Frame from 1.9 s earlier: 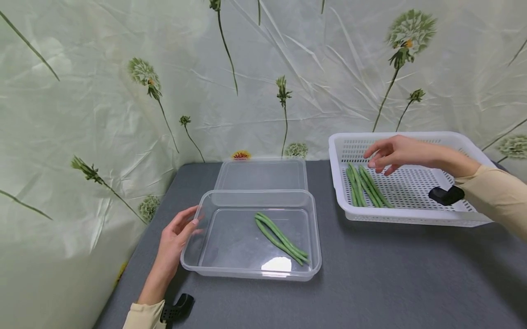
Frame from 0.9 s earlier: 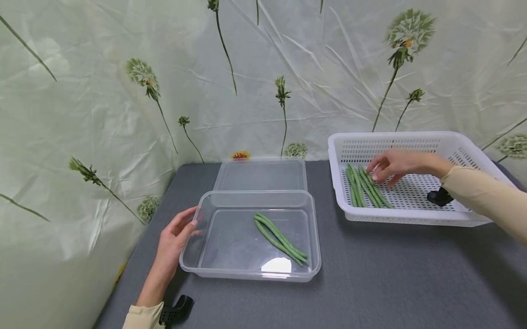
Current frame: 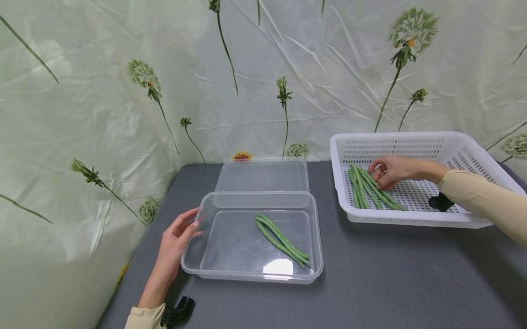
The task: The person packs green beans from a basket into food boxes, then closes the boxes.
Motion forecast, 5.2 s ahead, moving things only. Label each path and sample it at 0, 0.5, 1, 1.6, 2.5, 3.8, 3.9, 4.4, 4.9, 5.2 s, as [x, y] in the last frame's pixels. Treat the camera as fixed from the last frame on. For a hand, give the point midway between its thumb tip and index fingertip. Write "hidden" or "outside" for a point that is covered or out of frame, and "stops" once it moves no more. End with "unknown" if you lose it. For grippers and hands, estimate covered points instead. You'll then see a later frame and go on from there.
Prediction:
green bean: [380, 191] [384, 179] [386, 168] [380, 166] [350, 179] [284, 233] [283, 233] [264, 253] stops
right hand: [373, 181] [376, 169] [377, 158] [370, 154] [346, 166] [272, 222] [271, 225] [273, 227] [298, 213] [319, 199]

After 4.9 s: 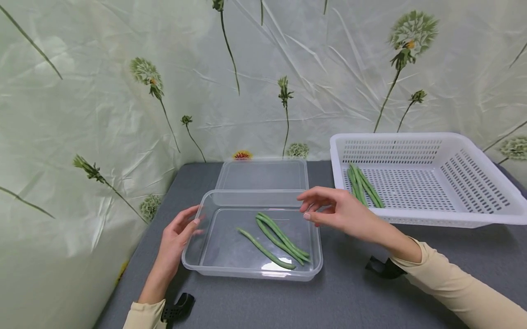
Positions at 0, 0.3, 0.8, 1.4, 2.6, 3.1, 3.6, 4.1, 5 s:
green bean: [371, 187] [371, 187] [371, 187] [371, 187] [371, 188] [377, 186] [373, 173] [378, 171] [355, 177]
right hand: [299, 211] [320, 197] [349, 179] [365, 173] [363, 179] [364, 172] [364, 161] [368, 159] [347, 164]

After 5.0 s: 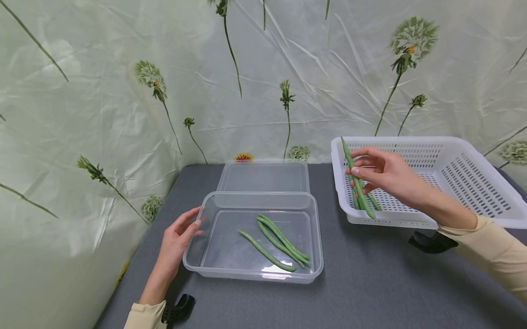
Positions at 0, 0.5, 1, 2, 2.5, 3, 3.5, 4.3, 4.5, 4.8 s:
green bean: [356, 179] [341, 182] [310, 201] [283, 238] [275, 251] stops
right hand: [348, 166] [336, 168] [304, 187] [271, 231] [275, 226] [312, 202] [345, 184] [362, 172] [362, 170] [361, 176]

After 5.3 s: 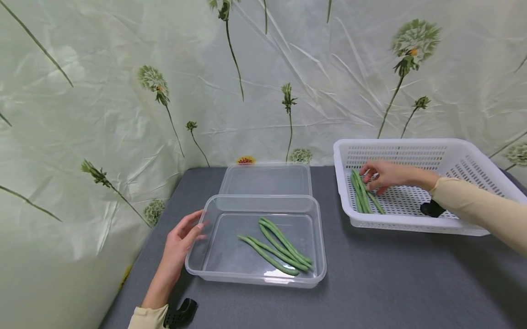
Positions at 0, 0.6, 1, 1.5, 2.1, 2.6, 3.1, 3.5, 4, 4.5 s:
green bean: [371, 196] [372, 196] [378, 192] [375, 180] [379, 167] [381, 161] [373, 168] [347, 176] [317, 193] [287, 223]
right hand: [362, 183] [362, 185] [366, 184] [368, 169] [372, 154] [373, 149] [368, 154] [344, 161] [313, 181] [277, 213]

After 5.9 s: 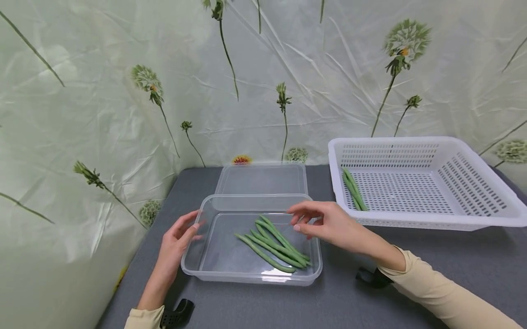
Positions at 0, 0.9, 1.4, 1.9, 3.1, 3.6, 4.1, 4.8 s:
green bean: [356, 188] [356, 188] [356, 188] [356, 188] [361, 170] [365, 159] [352, 165] [304, 199]
right hand: [289, 222] [346, 183] [356, 177] [352, 173] [354, 160] [359, 148] [345, 154] [297, 192]

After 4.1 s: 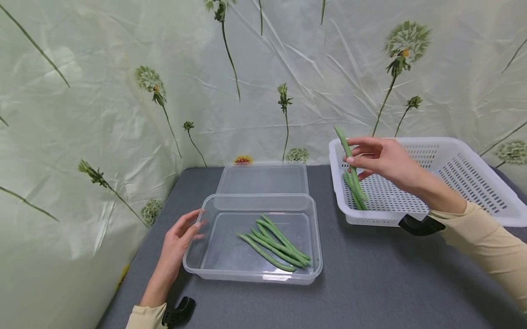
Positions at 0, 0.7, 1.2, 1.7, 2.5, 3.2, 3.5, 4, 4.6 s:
green bean: [352, 164] [304, 198] [282, 226] [285, 234] stops
right hand: [345, 154] [298, 191] [273, 219] [269, 230] [275, 221] [323, 187] [341, 171] [347, 166] [349, 175]

